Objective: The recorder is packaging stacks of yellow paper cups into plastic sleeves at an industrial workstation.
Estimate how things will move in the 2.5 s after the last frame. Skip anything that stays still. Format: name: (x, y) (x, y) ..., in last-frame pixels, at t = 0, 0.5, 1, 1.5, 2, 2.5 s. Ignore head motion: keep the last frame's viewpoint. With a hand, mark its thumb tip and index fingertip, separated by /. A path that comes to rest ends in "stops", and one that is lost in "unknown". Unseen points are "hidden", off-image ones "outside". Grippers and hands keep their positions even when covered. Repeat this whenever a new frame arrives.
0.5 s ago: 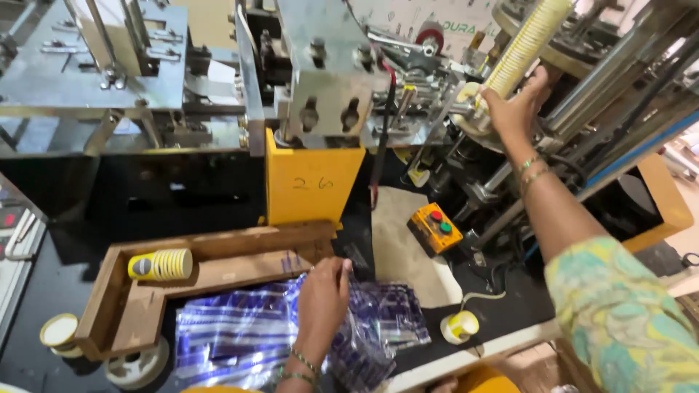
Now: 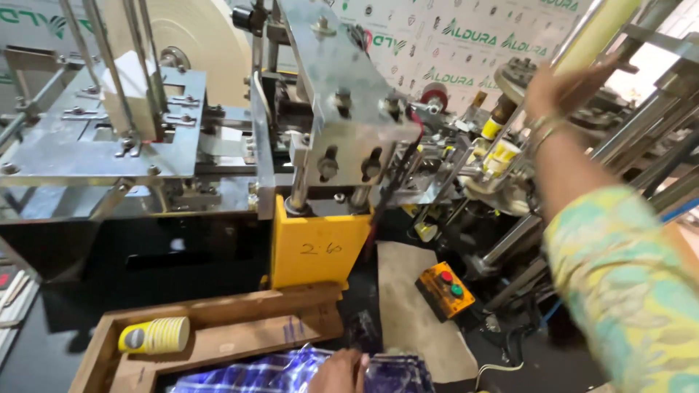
long stack of yellow paper cups: (595, 33) (418, 182) (266, 309) (220, 318) (226, 332) (226, 332)
clear and purple plastic sleeve: (377, 378) outside outside outside outside outside
left hand: (364, 357)/(358, 358) (328, 358)/(327, 362) outside (277, 385)/(268, 390) (262, 333)/(259, 338) outside

